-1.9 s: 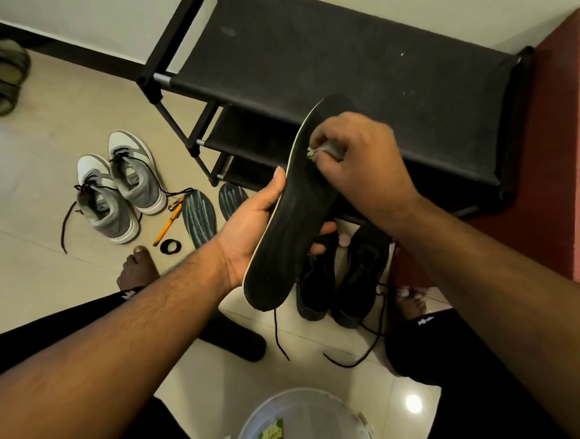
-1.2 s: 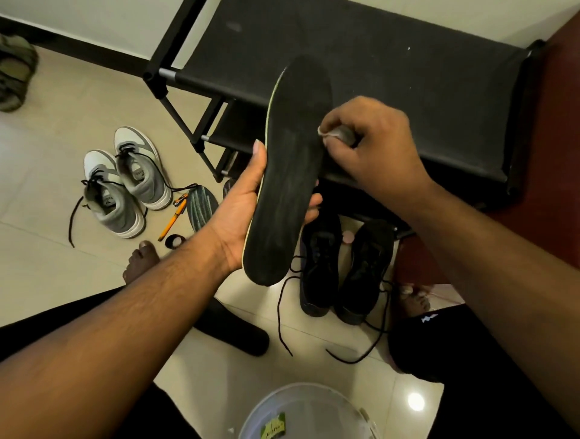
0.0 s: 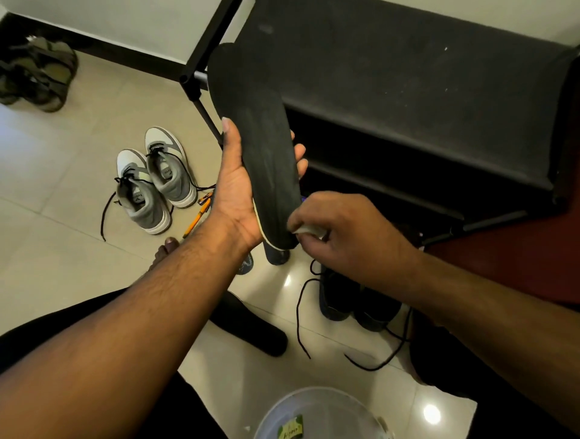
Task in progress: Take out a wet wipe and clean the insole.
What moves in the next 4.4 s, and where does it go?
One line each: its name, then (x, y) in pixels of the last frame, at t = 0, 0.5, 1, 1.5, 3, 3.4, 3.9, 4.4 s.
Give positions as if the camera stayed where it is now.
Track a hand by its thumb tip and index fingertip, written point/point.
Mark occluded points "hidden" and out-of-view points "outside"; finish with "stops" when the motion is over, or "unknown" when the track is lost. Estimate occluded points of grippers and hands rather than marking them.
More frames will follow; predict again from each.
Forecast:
black insole with yellow edge: (263, 145) (269, 140) (306, 175) (293, 159) (236, 134) (244, 139) (243, 136) (236, 134)
folded pale green wet wipe: (309, 231) (334, 156) (346, 146) (302, 198) (300, 191) (286, 207) (297, 219) (316, 199)
left hand: (230, 120)/(296, 137) (233, 113)/(296, 139) (269, 133)/(341, 157) (255, 128)/(330, 157) (195, 128)/(274, 130) (209, 129)/(282, 137) (207, 129)/(281, 134) (196, 125)/(272, 127)
right hand: (297, 234)/(288, 228) (339, 161)/(334, 137) (356, 148)/(344, 143) (308, 205)/(300, 195) (299, 193)/(306, 182) (286, 220)/(286, 214) (296, 221)/(298, 212) (316, 199)/(318, 192)

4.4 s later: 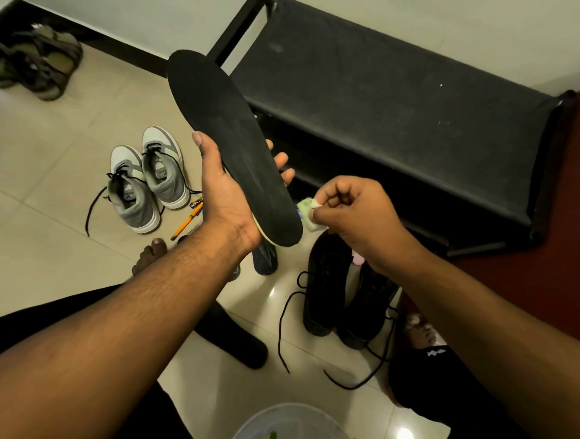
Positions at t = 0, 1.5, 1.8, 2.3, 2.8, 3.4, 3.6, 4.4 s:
black insole with yellow edge: (238, 145) (276, 163) (270, 148) (273, 154) (285, 153) (285, 158) (285, 169) (282, 195)
folded pale green wet wipe: (310, 215) (283, 219) (315, 196) (312, 192) (298, 192) (316, 196) (328, 188) (313, 210)
left hand: (200, 133)/(274, 142) (250, 137)/(312, 167) (242, 136)/(305, 156) (249, 135)/(311, 160) (268, 143)/(335, 170) (261, 145)/(322, 165) (261, 146)/(308, 152) (223, 123)/(292, 129)
right hand: (310, 215)/(312, 209) (284, 220)/(288, 216) (317, 194)/(319, 192) (311, 195)/(318, 188) (299, 196)/(306, 188) (311, 197)/(320, 187) (321, 188)/(330, 178) (309, 210)/(313, 204)

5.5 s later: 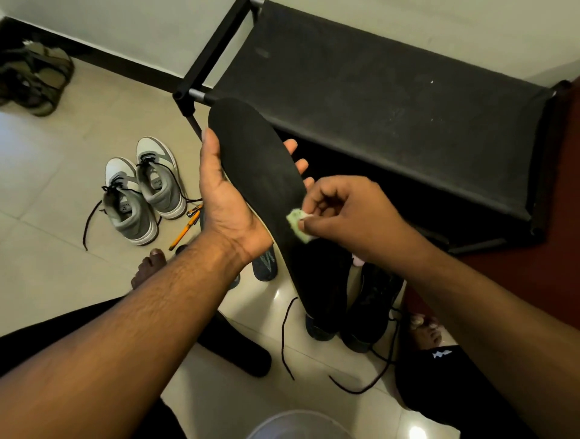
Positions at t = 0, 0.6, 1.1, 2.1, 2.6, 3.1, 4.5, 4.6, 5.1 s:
black insole with yellow edge: (279, 205) (287, 216) (297, 223) (302, 237) (305, 243) (307, 265) (289, 279) (293, 282) (287, 277)
folded pale green wet wipe: (301, 224) (328, 201) (321, 205) (327, 192) (322, 195) (324, 190) (315, 253) (315, 234) (316, 255)
left hand: (213, 136)/(283, 140) (223, 139)/(282, 138) (243, 148)/(293, 151) (238, 147)/(319, 164) (246, 151)/(325, 172) (267, 159)/(333, 180) (273, 163)/(319, 181) (282, 166)/(334, 188) (274, 160)/(323, 183)
right hand: (303, 225)/(305, 219) (328, 202)/(328, 197) (320, 206)/(321, 203) (326, 192)/(325, 190) (320, 191)/(323, 191) (324, 188)/(325, 185) (321, 244)/(314, 240) (320, 228)/(315, 226) (321, 247)/(316, 241)

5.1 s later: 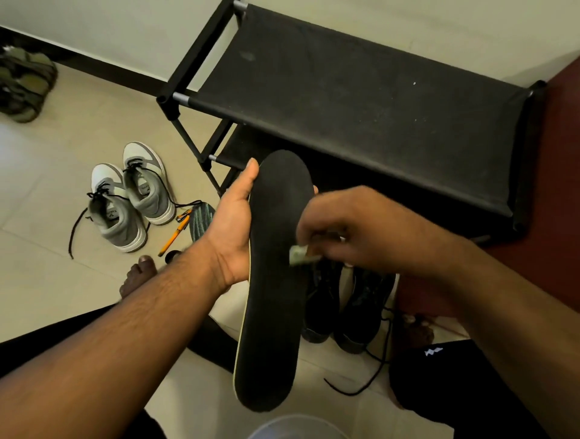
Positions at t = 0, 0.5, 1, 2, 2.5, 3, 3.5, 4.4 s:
black insole with yellow edge: (275, 279) (291, 299) (281, 276) (290, 285) (300, 290) (289, 278) (293, 290) (282, 279)
folded pale green wet wipe: (303, 255) (311, 209) (295, 232) (342, 153) (297, 203) (302, 216) (345, 158) (310, 192)
left hand: (259, 161)/(310, 184) (284, 178)/(341, 208) (264, 163)/(319, 185) (271, 174)/(326, 190) (274, 176)/(334, 200) (264, 169)/(321, 186) (279, 180)/(332, 200) (275, 174)/(323, 194)
right hand: (308, 247)/(303, 242) (318, 204)/(317, 205) (301, 226)/(299, 221) (350, 151)/(350, 149) (298, 202)/(297, 201) (306, 213)/(306, 212) (351, 159)/(351, 156) (319, 186)/(319, 186)

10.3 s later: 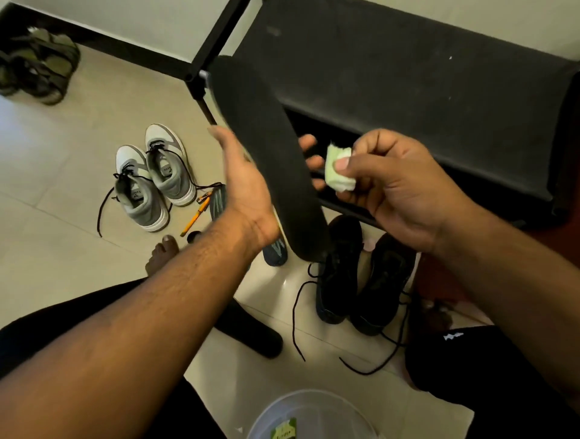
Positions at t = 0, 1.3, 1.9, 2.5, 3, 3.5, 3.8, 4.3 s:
black insole with yellow edge: (272, 156) (253, 146) (263, 158) (257, 149) (264, 149) (247, 137) (263, 139) (260, 220)
folded pale green wet wipe: (339, 168) (318, 210) (333, 181) (317, 206) (327, 182) (325, 238) (326, 195) (327, 234)
left hand: (215, 124)/(304, 129) (201, 124)/(284, 117) (211, 134)/(303, 134) (204, 128)/(299, 128) (214, 125)/(299, 130) (197, 122)/(283, 123) (216, 125)/(288, 127) (229, 193)/(277, 209)
right hand: (330, 166)/(356, 160) (318, 213)/(330, 205) (332, 185)/(345, 179) (318, 210)/(329, 202) (328, 184)/(336, 172) (324, 237)/(327, 227) (324, 197)/(336, 187) (324, 237)/(332, 228)

